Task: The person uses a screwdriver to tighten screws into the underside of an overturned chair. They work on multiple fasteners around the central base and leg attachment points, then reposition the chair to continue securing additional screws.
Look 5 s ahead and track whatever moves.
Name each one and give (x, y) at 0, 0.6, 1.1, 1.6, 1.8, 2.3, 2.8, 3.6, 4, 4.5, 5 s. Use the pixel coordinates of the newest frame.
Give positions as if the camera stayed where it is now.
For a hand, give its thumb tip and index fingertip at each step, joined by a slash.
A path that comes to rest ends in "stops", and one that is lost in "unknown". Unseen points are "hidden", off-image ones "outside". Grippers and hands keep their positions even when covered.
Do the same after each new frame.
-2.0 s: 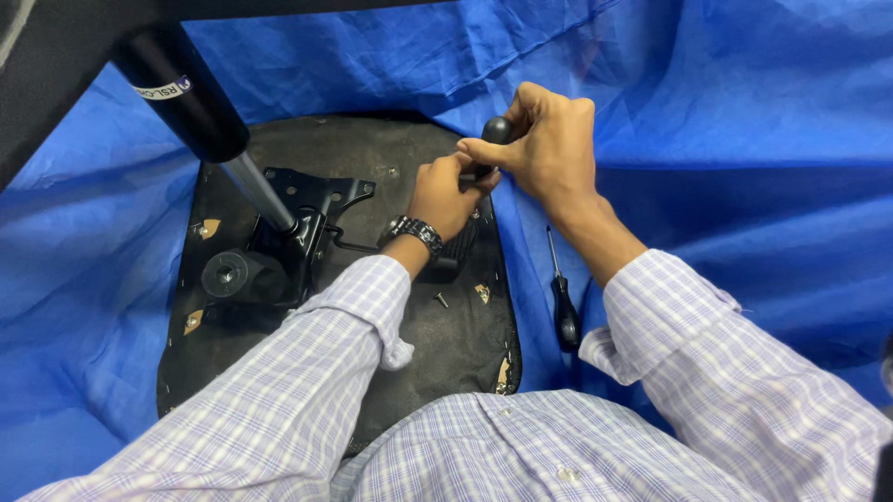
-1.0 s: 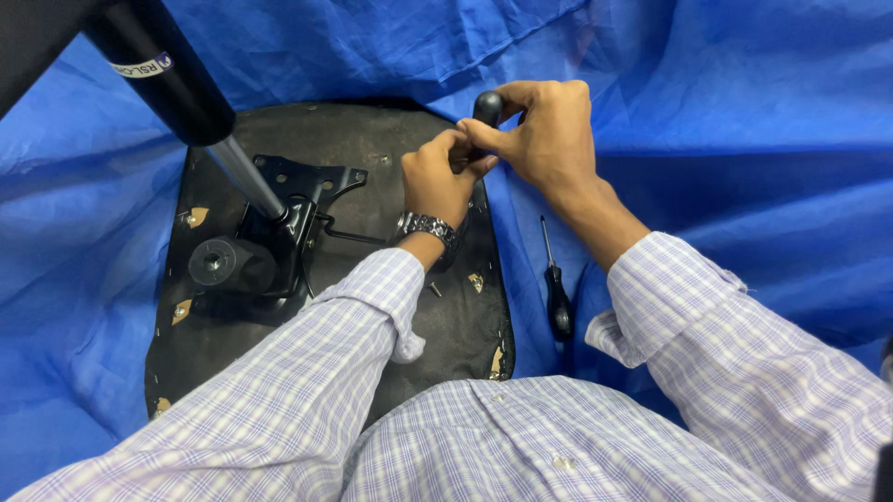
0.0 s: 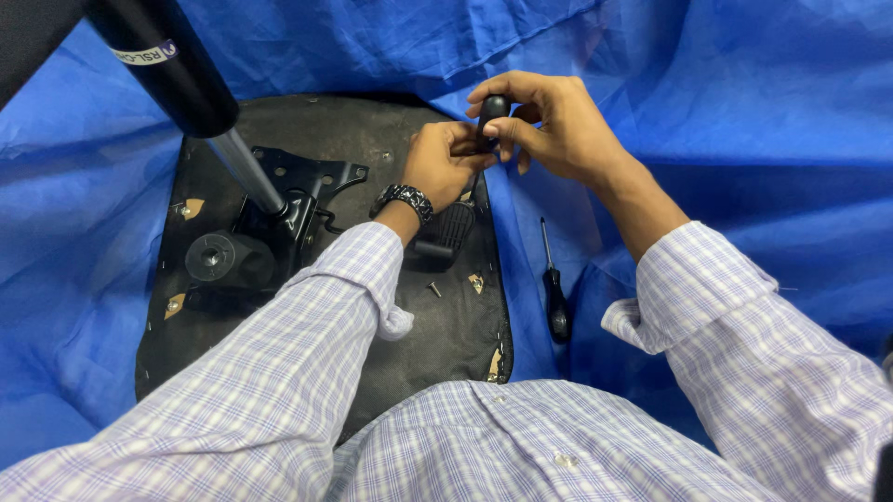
long screwdriver with round black handle: (487, 137) (479, 143) (480, 145) (489, 145) (492, 138) (499, 132) (488, 142) (486, 149) (492, 159) (460, 166) (459, 158)
left hand: (494, 158)/(499, 139) (487, 161)/(486, 156) (505, 158)/(484, 144) (488, 161)/(502, 141) (504, 156)/(498, 138) (508, 161)/(492, 139) (502, 164)/(493, 142) (494, 165)/(485, 145) (499, 173)/(488, 154) (470, 171)/(472, 158) (459, 173)/(457, 167)
right hand: (482, 127)/(471, 96) (470, 132)/(467, 111) (465, 125)/(519, 102) (479, 132)/(471, 103) (478, 122)/(498, 91) (485, 118)/(502, 93) (485, 130)/(481, 100) (468, 114)/(490, 112) (479, 82)/(492, 134) (484, 61)/(475, 129) (432, 82)/(446, 129)

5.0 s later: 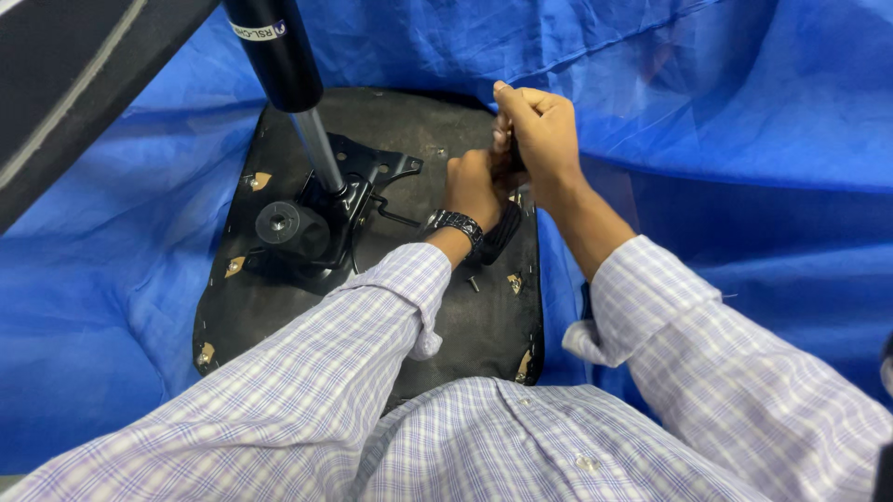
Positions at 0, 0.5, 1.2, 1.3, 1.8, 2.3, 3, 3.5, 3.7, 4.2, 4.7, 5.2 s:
long screwdriver with round black handle: (513, 156) (498, 164) (497, 171) (510, 167) (513, 163) (501, 179) (503, 170) (505, 168) stops
left hand: (510, 172)/(509, 166) (509, 176)/(509, 164) (498, 185)/(501, 176) (525, 175)/(511, 174) (526, 168)/(518, 157) (515, 186)/(511, 165) (507, 179)/(507, 167) (509, 176)/(509, 165) (497, 173)/(497, 164) (528, 164)/(513, 156) (522, 169)/(512, 167) (515, 174)/(507, 170)
right hand: (498, 81)/(505, 127) (491, 79)/(508, 132) (470, 109)/(506, 148) (492, 96)/(532, 133) (513, 70)/(534, 117) (533, 67)/(518, 124) (481, 88)/(508, 131) (546, 58)/(520, 112) (510, 73)/(495, 131) (485, 79)/(516, 123) (526, 58)/(524, 110) (465, 98)/(501, 133)

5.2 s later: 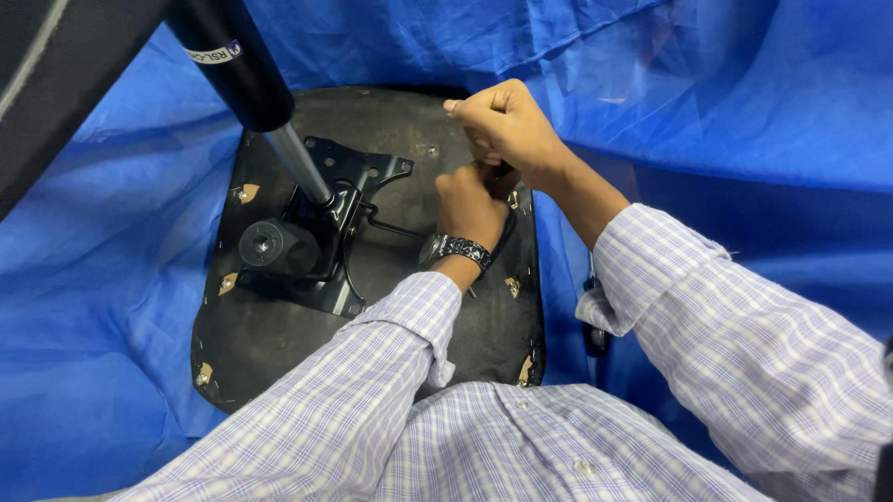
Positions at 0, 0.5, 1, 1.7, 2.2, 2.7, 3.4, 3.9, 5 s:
long screwdriver with round black handle: (504, 173) (511, 161) (504, 163) (497, 155) (524, 166) (583, 162) (590, 274) (603, 291) (585, 135)
small metal screw: (472, 293) (472, 293) (472, 293) (472, 293) (472, 293) (472, 293) (468, 292) (457, 301) (465, 209)
left hand: (509, 177)/(500, 172) (532, 166)/(511, 166) (512, 167)/(504, 159) (507, 168)/(495, 172) (499, 172)/(491, 165) (452, 172)/(458, 162) (483, 301)/(469, 280) (476, 302)/(464, 296) (482, 210)/(470, 207)
right hand: (449, 103)/(489, 139) (481, 91)/(524, 126) (507, 61)/(517, 115) (467, 78)/(494, 119) (566, 44)/(543, 89) (607, 91)/(602, 121) (598, 199)/(607, 219) (614, 215)/(623, 240) (566, 73)/(568, 60)

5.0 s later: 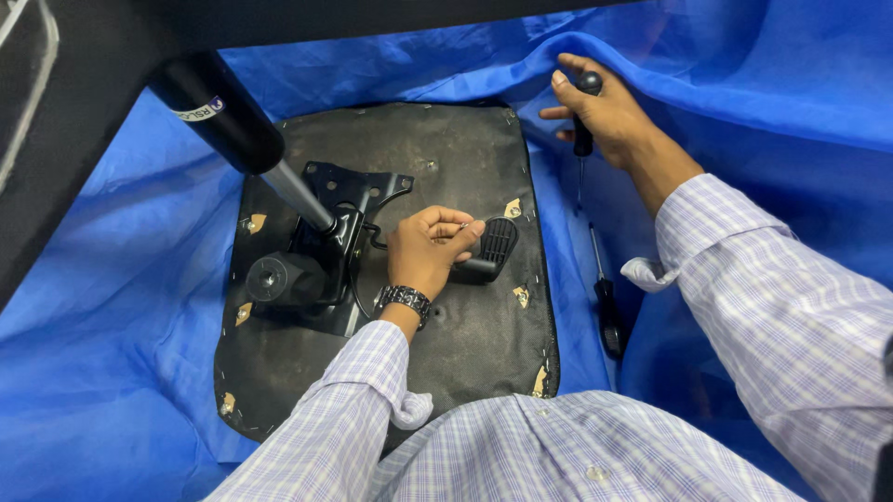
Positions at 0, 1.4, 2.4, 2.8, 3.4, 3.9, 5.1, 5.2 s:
long screwdriver with round black handle: (583, 137) (458, 329) (516, 273) (519, 279) (525, 320) (536, 314) (524, 339) (526, 340)
small metal screw: (465, 226) (430, 324) (477, 258) (475, 267) (471, 281) (489, 277) (502, 324) (504, 326)
chair base with gas lift and mounting plate: (328, 229) (328, 229) (326, 233) (380, 222) (422, 210) (410, 220) (355, 227) (359, 225)
left hand: (480, 225)/(470, 222) (438, 323)/(430, 331) (331, 286)/(286, 260) (423, 260)/(375, 247) (356, 238)/(361, 240) (470, 267)/(420, 238) (375, 312)/(360, 272) (380, 309)/(362, 269)
right hand: (556, 78)/(559, 63) (435, 366)/(457, 342) (466, 270)/(478, 265) (465, 272)/(474, 273) (468, 302)/(474, 298) (478, 289)/(483, 284) (489, 337)/(508, 319) (490, 338)/(507, 319)

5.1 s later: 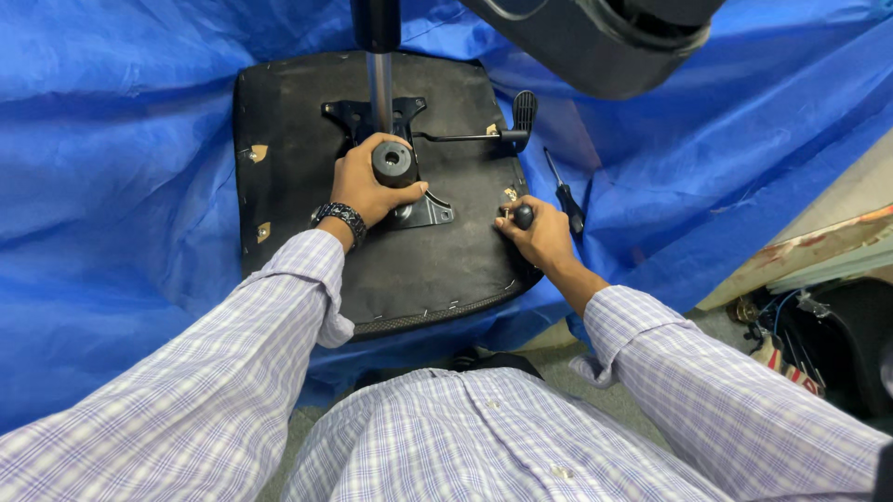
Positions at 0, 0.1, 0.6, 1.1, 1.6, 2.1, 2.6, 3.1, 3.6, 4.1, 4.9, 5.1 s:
long screwdriver with round black handle: (525, 219) (526, 219) (529, 220) (534, 236) (554, 250) (571, 267) (579, 256) (572, 255) (532, 250) (522, 251) (501, 237) (500, 233)
small metal screw: (505, 212) (507, 213) (504, 214) (505, 217) hidden hidden hidden hidden hidden hidden (485, 234) hidden
black padded chair seat: (380, 192) (383, 193) (377, 196) (380, 191) (387, 195) (383, 183) (398, 203) (391, 202) (385, 196) (363, 192) (372, 204) (381, 188)
chair base with gas lift and mounting plate: (382, 134) (384, 133) (385, 134) (385, 136) (382, 131) (393, 141) (399, 137) (385, 134) (383, 135) (347, 123) (319, 133) (350, 132)
left hand: (426, 187)/(407, 157) (427, 187)/(407, 156) (424, 189)/(398, 147) (234, 236)/(261, 238) (261, 245)/(260, 288) (239, 241)/(259, 266) (250, 267)/(280, 291) (267, 268)/(280, 317) (393, 194)/(347, 168) (381, 167)/(346, 137) (364, 166)/(331, 148) (404, 158)/(369, 143)
right hand: (498, 222)/(509, 208) (499, 222)/(508, 208) (495, 220)/(505, 209) (498, 226)/(501, 219) (518, 216)/(522, 218) (540, 231)/(527, 235) (544, 221)/(528, 223) (530, 220)/(523, 219) (500, 231)/(506, 227) (486, 242)/(490, 241) (472, 245)/(490, 234) (474, 243)/(490, 230)

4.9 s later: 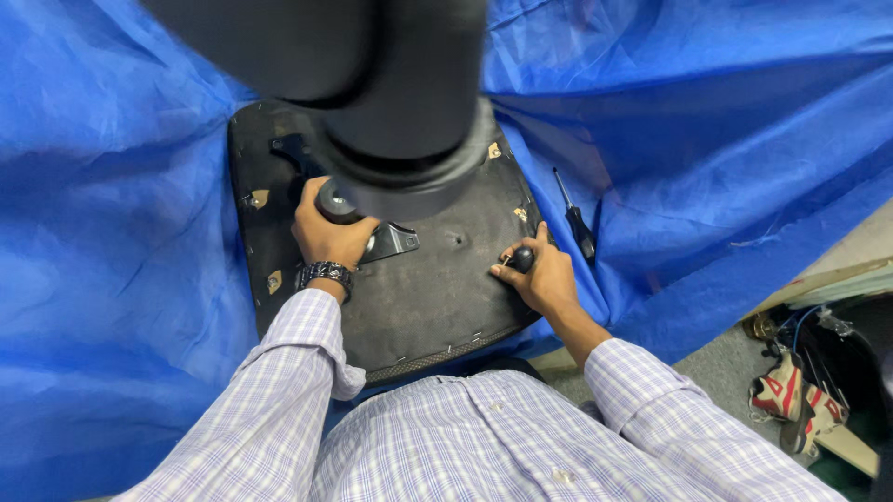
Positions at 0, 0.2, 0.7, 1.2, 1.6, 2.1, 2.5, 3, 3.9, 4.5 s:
long screwdriver with round black handle: (522, 261) (521, 257) (545, 255) (548, 256) (547, 256) (542, 260) (533, 243) (495, 241) (474, 250) (504, 229)
black padded chair seat: (386, 240) (396, 223) (403, 225) (404, 228) (404, 232) (390, 233) stops
chair base with gas lift and mounting plate: (328, 174) (360, 171) (400, 166) (415, 173) (391, 173) stops
left hand: (379, 206)/(343, 190) (420, 195)/(383, 182) (474, 190)/(440, 171) (476, 220)/(447, 191) (439, 229)/(418, 198) (442, 226)/(415, 195) (411, 309)/(382, 285) (365, 276)/(344, 254) (355, 257)/(351, 247) (355, 258)/(350, 246)
right hand: (493, 272)/(510, 258) (495, 271)/(510, 255) (525, 272)/(534, 253) (530, 271)/(540, 250) (525, 274)/(537, 251) (517, 273)/(535, 267) (492, 240)/(502, 242) (474, 248)/(475, 234) (461, 252)/(464, 241) (471, 234)/(481, 227)

